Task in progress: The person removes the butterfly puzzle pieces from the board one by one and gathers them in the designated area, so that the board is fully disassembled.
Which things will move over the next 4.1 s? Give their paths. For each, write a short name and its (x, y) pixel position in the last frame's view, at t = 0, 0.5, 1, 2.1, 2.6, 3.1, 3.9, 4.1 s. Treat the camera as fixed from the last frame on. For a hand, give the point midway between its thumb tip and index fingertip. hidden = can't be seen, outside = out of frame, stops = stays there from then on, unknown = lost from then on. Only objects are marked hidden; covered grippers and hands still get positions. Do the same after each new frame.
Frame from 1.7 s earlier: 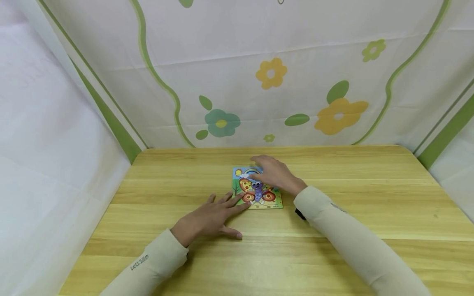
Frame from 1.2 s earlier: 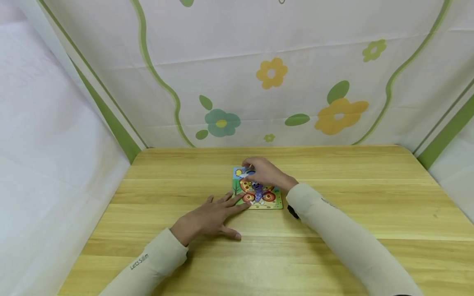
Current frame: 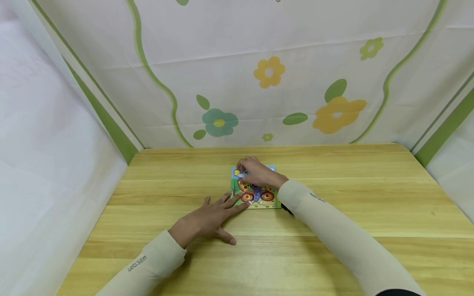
sun puzzle piece: (239, 174) (240, 174) (240, 174) (240, 174) (241, 173) (241, 173) (273, 161) (283, 161)
right hand: (237, 176) (237, 177) (237, 176) (238, 177) (239, 175) (240, 175) (273, 161) (282, 160)

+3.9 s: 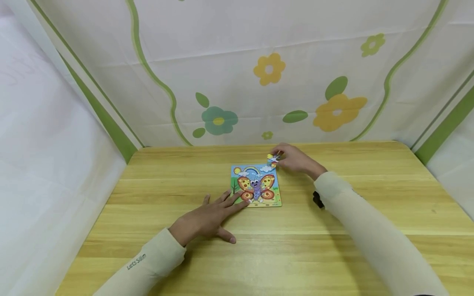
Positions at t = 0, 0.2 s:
sun puzzle piece: (273, 160) (283, 159)

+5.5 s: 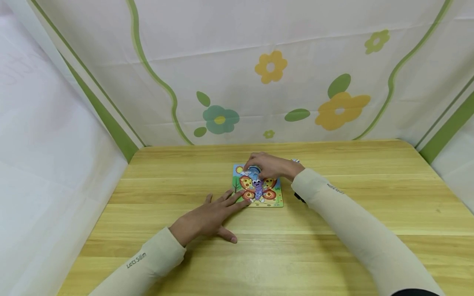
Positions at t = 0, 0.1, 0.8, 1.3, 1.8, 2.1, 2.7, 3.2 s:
rainbow puzzle piece: (253, 170) (253, 170) (255, 169) (278, 161) (307, 161) (313, 163) stops
right hand: (251, 176) (251, 176) (253, 173) (277, 163) (306, 164) (313, 166) stops

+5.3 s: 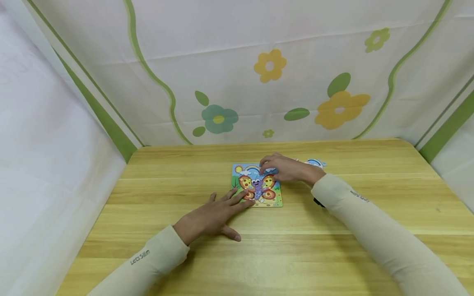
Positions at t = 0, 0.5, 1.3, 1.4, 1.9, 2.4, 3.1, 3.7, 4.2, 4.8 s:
cloud and wing-tip puzzle piece: (270, 171) (269, 171) (269, 171) (269, 171) (269, 171) (269, 170) (298, 162) (330, 161) (338, 165) (338, 165)
right hand: (266, 178) (265, 177) (266, 178) (266, 178) (266, 178) (267, 177) (299, 165) (330, 164) (337, 164) (335, 165)

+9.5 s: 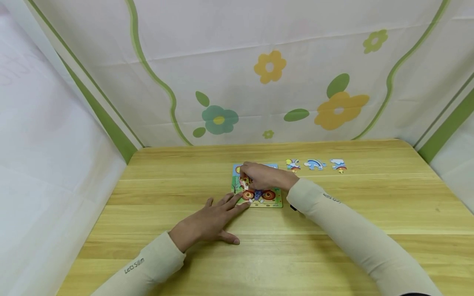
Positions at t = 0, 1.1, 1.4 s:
tree and spotted wing puzzle piece: (243, 183) (247, 180) (264, 175)
right hand: (245, 185) (252, 180) (267, 175)

